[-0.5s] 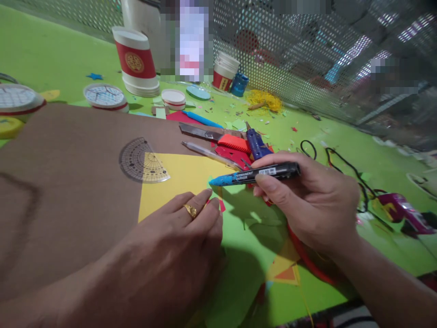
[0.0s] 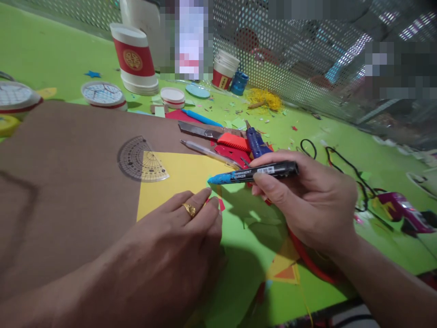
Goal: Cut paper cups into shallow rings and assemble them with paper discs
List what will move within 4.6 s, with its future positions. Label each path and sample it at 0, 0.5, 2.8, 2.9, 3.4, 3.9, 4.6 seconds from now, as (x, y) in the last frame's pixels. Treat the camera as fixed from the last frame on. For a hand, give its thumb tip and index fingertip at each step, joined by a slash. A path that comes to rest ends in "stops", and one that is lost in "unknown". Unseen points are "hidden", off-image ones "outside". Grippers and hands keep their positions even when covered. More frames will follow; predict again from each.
black marker with blue tip: (254, 173) (265, 167) (248, 67) (252, 68) stops
right hand: (252, 179)/(250, 168) (271, 171)/(268, 160) (251, 61)/(254, 60) (255, 68)/(258, 66) (208, 180)/(204, 167) (204, 193)/(200, 179) (208, 194)/(201, 182)

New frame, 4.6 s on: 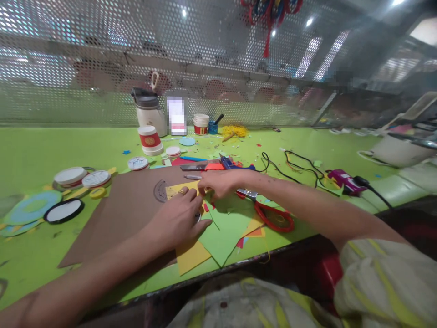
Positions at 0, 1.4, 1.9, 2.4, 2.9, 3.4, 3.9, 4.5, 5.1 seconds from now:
shallow cup ring with clock-face disc: (197, 217) (194, 210) (202, 230) (211, 223) (210, 205) (204, 203) (204, 194) stops
pointed green paper strip: hidden (206, 187) (213, 187) (216, 182) (208, 187) (204, 179) (209, 177) stops
left hand: (208, 219)/(200, 215) (198, 185)/(199, 197) (182, 227)/(202, 210) (204, 228)/(208, 228) (207, 213)/(206, 214) (209, 203)/(204, 201) (203, 191)/(209, 186) (203, 195)/(206, 188) (203, 191)/(204, 192)
right hand: (206, 202)/(201, 197) (202, 180)/(200, 181) (211, 178)/(212, 177) (215, 179)/(216, 175) (209, 180)/(210, 179) (210, 183)/(208, 179) (211, 181)/(210, 179) (211, 186)/(204, 185) (215, 187)/(205, 184)

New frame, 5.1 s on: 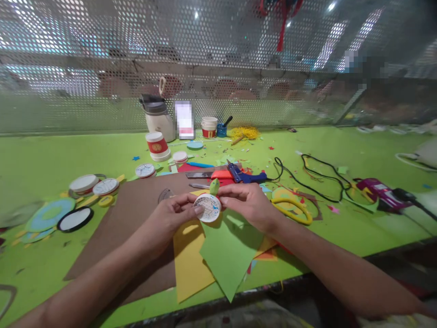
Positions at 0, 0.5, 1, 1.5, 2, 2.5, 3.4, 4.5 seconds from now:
pointed green paper strip: (214, 189) (216, 189) (218, 190) (216, 189) (216, 189) (218, 189) (216, 192) (204, 189)
green paper sheet: (230, 255) (230, 255) (230, 255) (230, 255) (230, 255) (238, 247) (238, 248) (237, 241)
left hand: (206, 206)/(208, 206) (209, 210)/(207, 208) (211, 211)/(211, 209) (210, 210)/(208, 212) (212, 214)/(212, 212) (214, 217)/(212, 215) (211, 214)/(212, 213) (204, 203)/(206, 201)
right hand: (220, 202)/(209, 199) (217, 203)/(210, 202) (220, 197)/(218, 205) (216, 195)/(216, 204) (218, 195)/(216, 203) (219, 193)/(219, 203) (217, 202)/(216, 207) (210, 188)/(209, 199)

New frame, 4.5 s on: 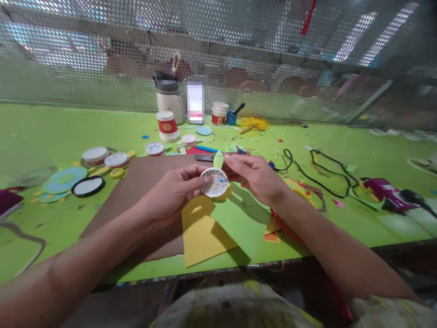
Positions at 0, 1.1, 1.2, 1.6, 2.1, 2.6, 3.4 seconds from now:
shallow cup ring with clock-face disc: (214, 182) (203, 173) (203, 174) (203, 175) (192, 169) (171, 166) (145, 182)
pointed green paper strip: (218, 162) (204, 155) (204, 155) (205, 156) (197, 151) (174, 152) (156, 172)
green paper sheet: (244, 217) (260, 208) (262, 211) (262, 204) (255, 214) (253, 216) (246, 212)
left hand: (216, 177)/(217, 177) (205, 167)/(208, 168) (206, 168)/(207, 169) (205, 170)/(207, 170) (198, 164)/(198, 156) (176, 163)/(173, 155) (146, 175)/(146, 170)
right hand: (225, 161)/(221, 173) (206, 154)/(208, 159) (206, 154)/(209, 158) (208, 153)/(209, 157) (197, 171)/(198, 170) (206, 164)/(202, 162) (210, 166)/(208, 167)

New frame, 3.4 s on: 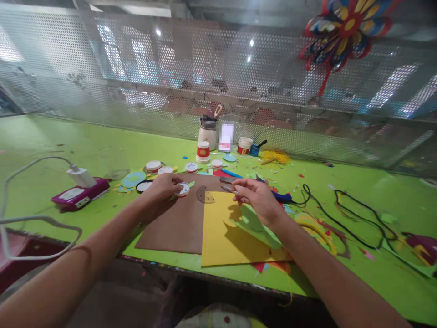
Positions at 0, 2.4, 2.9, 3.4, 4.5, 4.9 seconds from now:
orange utility knife: (235, 178) (235, 178) (235, 178) (240, 178) (190, 174) (202, 181)
green paper sheet: (259, 228) (248, 243) (248, 243) (248, 243) (248, 243) (279, 239)
right hand: (234, 184)/(232, 185) (238, 201)/(235, 201) (285, 176)/(285, 172) (244, 183)/(242, 176) (199, 180)/(197, 174) (214, 184)/(210, 178)

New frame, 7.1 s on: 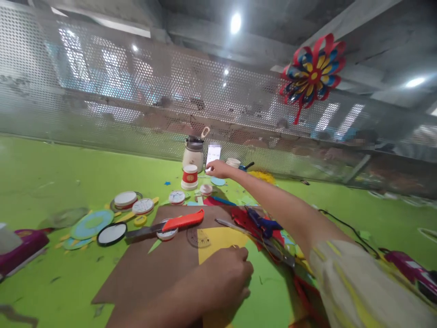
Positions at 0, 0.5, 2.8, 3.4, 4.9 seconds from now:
green paper sheet: (263, 292) (263, 292) (303, 267) (279, 284) (276, 294)
red and white paper cup: (190, 176) hidden (282, 208) (253, 235) (268, 233)
red and white paper cup: (189, 188) (189, 188) hidden (191, 178) (191, 178)

